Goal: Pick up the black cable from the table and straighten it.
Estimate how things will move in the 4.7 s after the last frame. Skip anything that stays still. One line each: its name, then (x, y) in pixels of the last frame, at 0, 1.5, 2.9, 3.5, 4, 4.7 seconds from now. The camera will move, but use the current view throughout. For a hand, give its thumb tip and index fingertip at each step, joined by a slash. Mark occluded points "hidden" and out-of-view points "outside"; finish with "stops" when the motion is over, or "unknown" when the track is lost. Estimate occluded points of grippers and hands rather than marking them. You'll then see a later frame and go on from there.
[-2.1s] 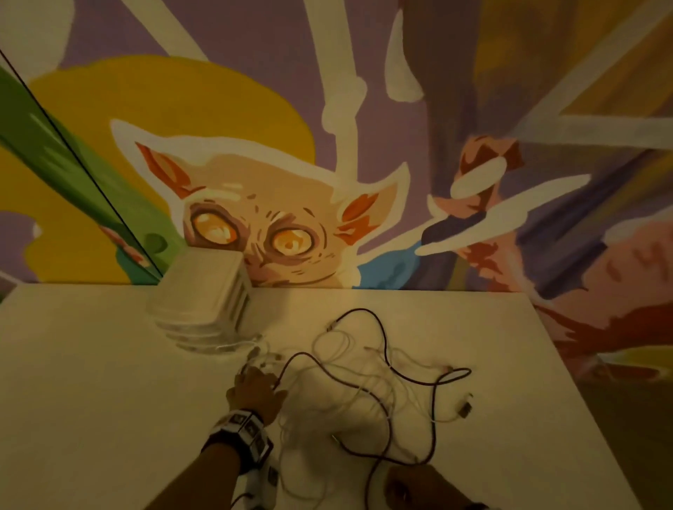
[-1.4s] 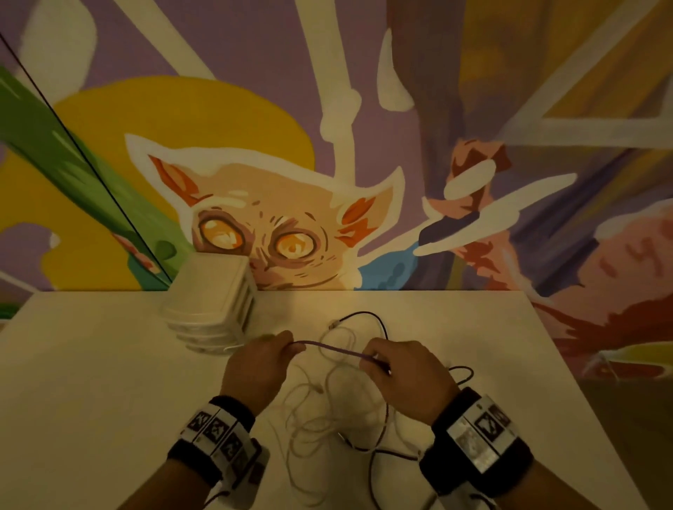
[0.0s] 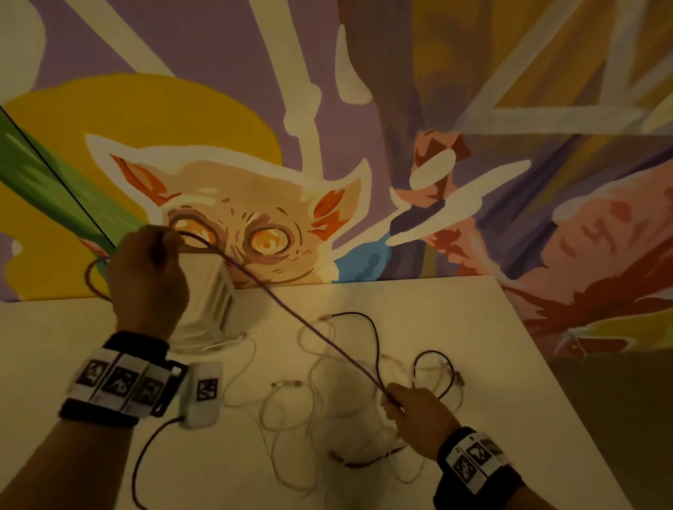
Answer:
black cable: (376, 347) (378, 383) (361, 379) (265, 277) (335, 411) (327, 471)
dark purple cable: (284, 305) (329, 398) (367, 407) (275, 306) (316, 447) (296, 475)
white cables: (316, 405) (316, 405) (316, 405) (316, 405) (316, 405) (357, 385)
left hand: (163, 234)/(173, 244) (299, 332)/(317, 332) (360, 356)/(349, 338) (108, 248)/(131, 242) (211, 386)/(202, 402) (299, 398)/(310, 405)
right hand: (383, 402)/(383, 406) (343, 434)/(343, 437) (327, 327)/(331, 329) (405, 353)/(409, 360) (451, 447)/(444, 446) (373, 409)/(369, 385)

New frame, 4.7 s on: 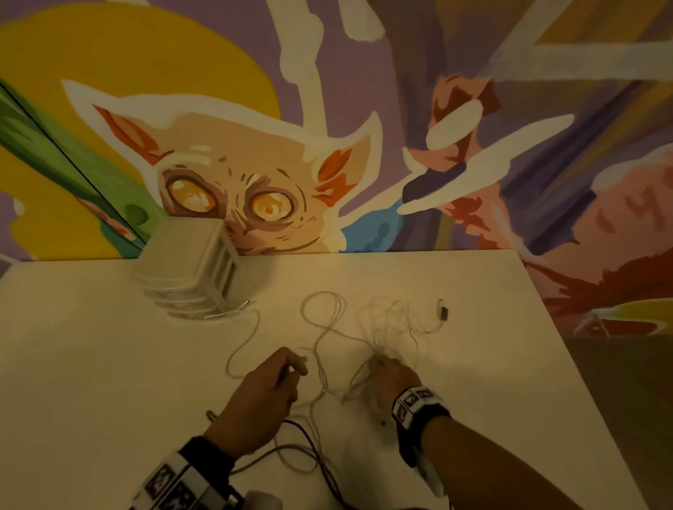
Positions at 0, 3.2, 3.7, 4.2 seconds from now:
black cable: (313, 450) (278, 331) (275, 326) (217, 340)
dark purple cable: (284, 449) (277, 345) (254, 358) (184, 376)
white cables: (352, 363) (312, 382) (310, 377) (311, 387)
left hand: (292, 371)/(302, 380) (116, 284)/(119, 281) unknown
right hand: (374, 383)/(371, 359) (459, 390)/(460, 392) (463, 367)/(460, 371) (490, 355)/(502, 324)

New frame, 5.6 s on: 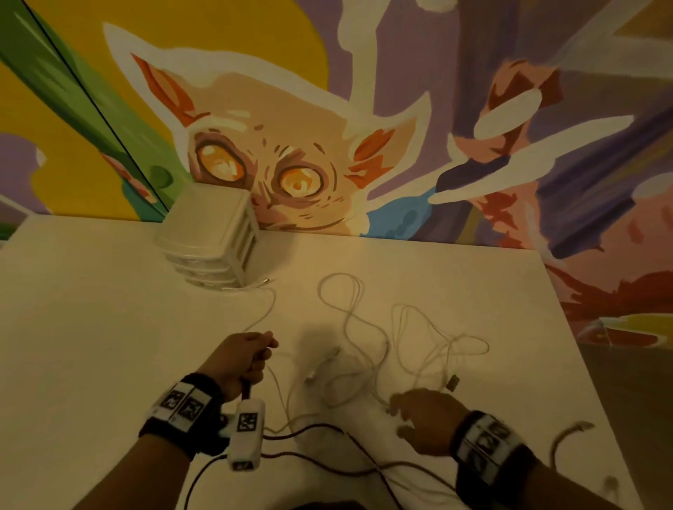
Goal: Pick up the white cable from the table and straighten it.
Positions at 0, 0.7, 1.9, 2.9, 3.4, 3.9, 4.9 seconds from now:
black cable: (342, 431) (325, 420) (327, 404) (305, 405) (296, 406) (296, 406) (352, 403)
dark purple cable: (352, 473) (335, 468) (348, 392) (329, 376) (321, 369) (321, 369) (355, 414)
white cables: (352, 368) (336, 356) (331, 346) (340, 354) (397, 337) (420, 346) (378, 348)
left hand: (269, 335)/(275, 348) (261, 337)/(266, 338) (278, 286)/(282, 304) unknown
right hand: (400, 432)/(393, 414) (340, 348)/(342, 349) (355, 310)/(360, 315) (458, 363)/(449, 359) (551, 278)/(538, 273) (509, 283)/(510, 278) (416, 288)/(395, 296)

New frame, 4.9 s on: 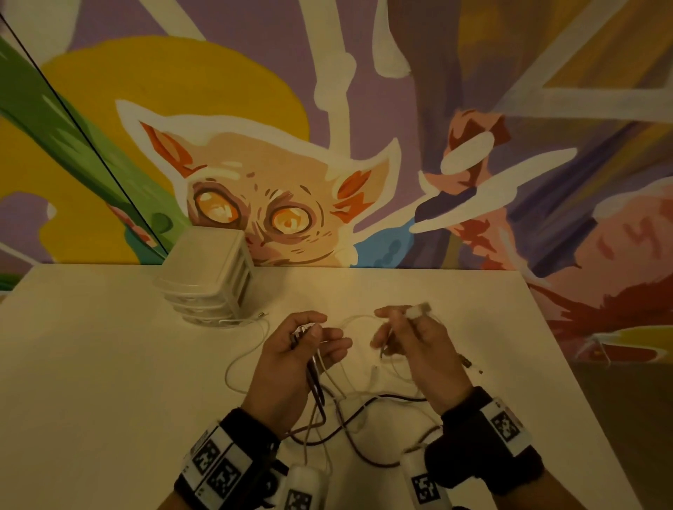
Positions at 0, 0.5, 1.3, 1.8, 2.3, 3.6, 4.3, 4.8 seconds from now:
black cable: (342, 424) (326, 431) (259, 383) (208, 402) (225, 409) (315, 439) (333, 438) (324, 427)
dark purple cable: (347, 436) (350, 443) (288, 431) (229, 448) (242, 436) (346, 453) (344, 431) (338, 424)
white cables: (363, 368) (349, 364) (258, 381) (227, 397) (218, 371) (338, 382) (344, 376) (322, 375)
left hand: (314, 326)/(326, 322) (329, 352)/(346, 351) (210, 344)/(213, 329) (172, 378)/(178, 366) (194, 345)/(202, 348) (323, 378)/(334, 382) (306, 350)/(318, 349) (299, 341)/(310, 323)
right hand: (394, 310)/(376, 318) (332, 374)/(337, 366) (258, 386)/(270, 381) (248, 328)/(255, 320) (218, 355)/(210, 361) (330, 418)/(343, 432) (379, 317)/(356, 325) (320, 365)/(321, 376)

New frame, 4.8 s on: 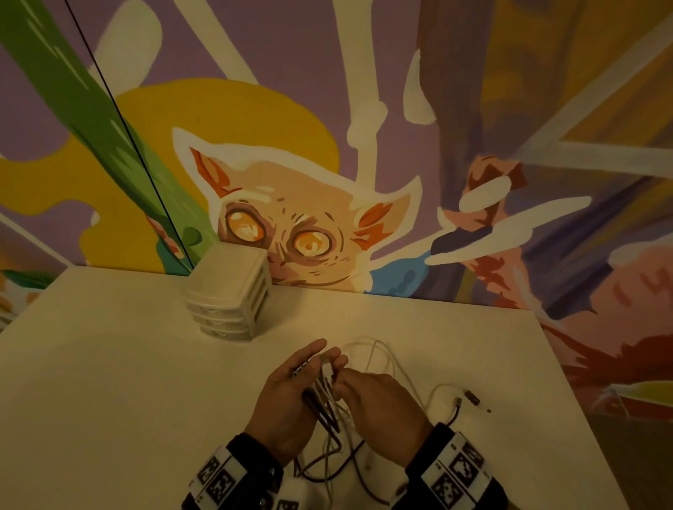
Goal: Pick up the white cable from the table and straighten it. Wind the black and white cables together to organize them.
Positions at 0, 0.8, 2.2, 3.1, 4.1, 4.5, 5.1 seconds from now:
black cable: (334, 447) (331, 439) (351, 355) (373, 298) (370, 358) (384, 434) (357, 336)
dark purple cable: (347, 447) (350, 455) (351, 353) (371, 294) (371, 358) (384, 439) (357, 333)
white cables: (336, 394) (342, 392) (346, 347) (371, 303) (368, 360) (384, 429) (360, 342)
left hand: (317, 358)/(328, 342) (326, 362)/(333, 356) (309, 323)/(318, 317) (325, 289)/(335, 319) (348, 313)/(367, 333) (375, 336)/(363, 370) (373, 342)/(384, 345)
right hand: (336, 384)/(335, 395) (327, 403)/(325, 409) (367, 358)/(381, 365) (388, 334)/(389, 343) (360, 409)/(375, 409) (365, 367)/(359, 348) (376, 357)/(376, 356)

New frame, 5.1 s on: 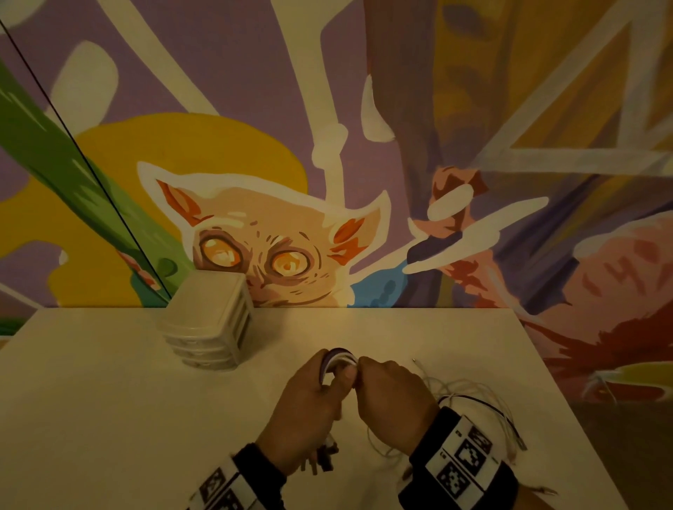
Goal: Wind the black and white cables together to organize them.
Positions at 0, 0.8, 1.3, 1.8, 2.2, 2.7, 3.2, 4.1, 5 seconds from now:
black cable: (334, 355) (326, 382) (327, 400) (328, 406) (349, 380) (342, 366) (334, 385) (282, 348) (302, 376)
dark purple cable: (334, 352) (326, 380) (327, 397) (328, 406) (349, 378) (342, 364) (334, 385) (303, 341) (306, 375)
white cables: (339, 362) (322, 387) (319, 400) (337, 422) (349, 380) (342, 361) (332, 380) (292, 346) (302, 379)
left hand: (351, 360)/(361, 362) (280, 330)/(285, 340) (291, 334)/(292, 350) (325, 353)/(353, 399) (361, 398)/(364, 392) (343, 373)/(357, 373) (351, 363)/(359, 352) (207, 311)/(215, 312) (303, 345)/(301, 322)
right hand: (356, 374)/(356, 373) (352, 414)/(362, 404) (353, 436)/(360, 420) (349, 420)/(335, 409) (346, 389)/(354, 358) (364, 361)/(365, 361) (343, 409)/(350, 392) (455, 380)/(459, 362) (337, 427)/(333, 419)

